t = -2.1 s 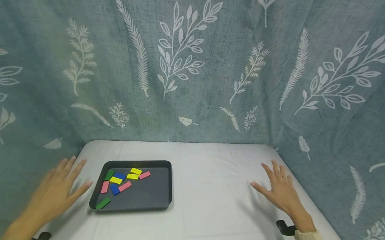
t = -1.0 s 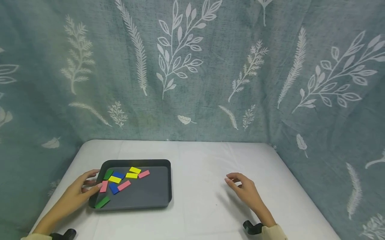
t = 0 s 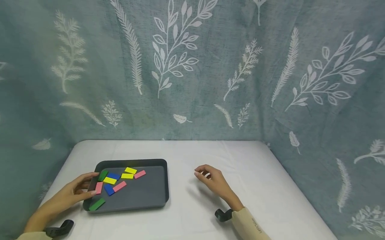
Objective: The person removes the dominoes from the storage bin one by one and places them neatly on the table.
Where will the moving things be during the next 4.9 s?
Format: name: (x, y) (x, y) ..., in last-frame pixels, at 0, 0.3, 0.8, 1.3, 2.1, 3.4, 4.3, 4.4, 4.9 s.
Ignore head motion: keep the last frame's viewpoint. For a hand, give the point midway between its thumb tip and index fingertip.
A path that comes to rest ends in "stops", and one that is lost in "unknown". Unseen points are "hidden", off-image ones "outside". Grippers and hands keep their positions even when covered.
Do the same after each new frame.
pink domino: (140, 175) (140, 175) (140, 175) (140, 175) (137, 176) (138, 174) (136, 173) (135, 172) (139, 167)
right hand: (200, 170) (192, 167) (176, 162) (157, 162) (144, 170) (144, 173) (143, 171) (143, 170) (147, 165)

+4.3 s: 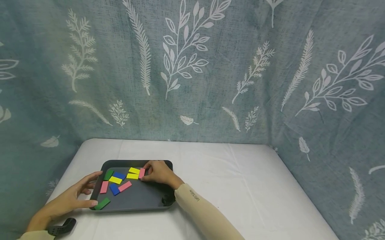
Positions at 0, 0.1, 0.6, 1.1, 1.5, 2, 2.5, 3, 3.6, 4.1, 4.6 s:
pink domino: (142, 173) (141, 173) (146, 167) (157, 165) (169, 164) (186, 160) (196, 161) (199, 165) stops
right hand: (149, 172) (149, 171) (153, 167) (163, 164) (175, 163) (192, 159) (202, 161) (205, 164) stops

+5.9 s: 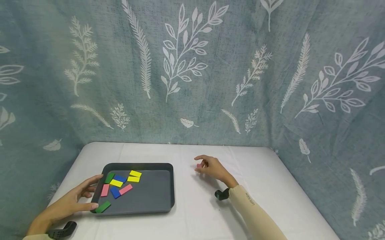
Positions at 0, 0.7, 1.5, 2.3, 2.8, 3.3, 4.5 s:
right hand: (199, 163) (180, 163) (156, 167) (143, 174) (144, 175) (146, 180) (144, 178)

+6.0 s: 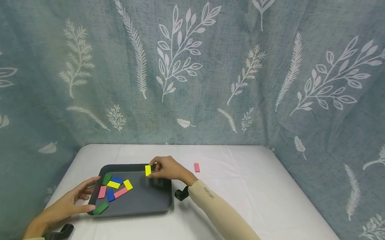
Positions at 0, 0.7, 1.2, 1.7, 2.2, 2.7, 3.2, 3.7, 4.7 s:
yellow domino: (148, 171) (162, 169) (176, 166) (187, 165) (196, 165) (202, 166) stops
right hand: (155, 170) (168, 168) (182, 166) (193, 164) (201, 164) (207, 165) (207, 165) (206, 166) (205, 162)

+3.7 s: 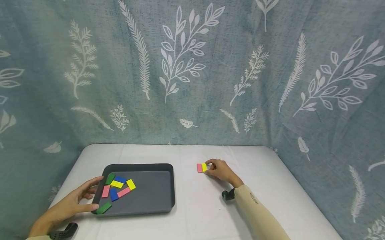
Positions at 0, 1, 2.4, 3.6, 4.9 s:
right hand: (208, 166) (208, 163) (173, 163) (145, 171) (139, 181)

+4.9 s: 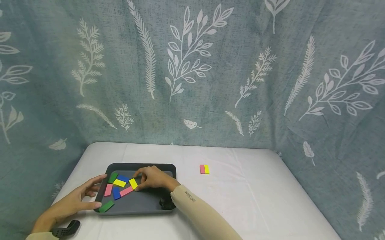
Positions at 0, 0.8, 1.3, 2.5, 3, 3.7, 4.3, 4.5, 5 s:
yellow domino: (134, 183) (135, 184) (137, 182) (149, 174) (158, 174) (171, 169) (186, 167) (192, 166) (199, 168)
right hand: (141, 181) (142, 182) (144, 180) (156, 174) (164, 173) (176, 168) (191, 166) (196, 166) (204, 167)

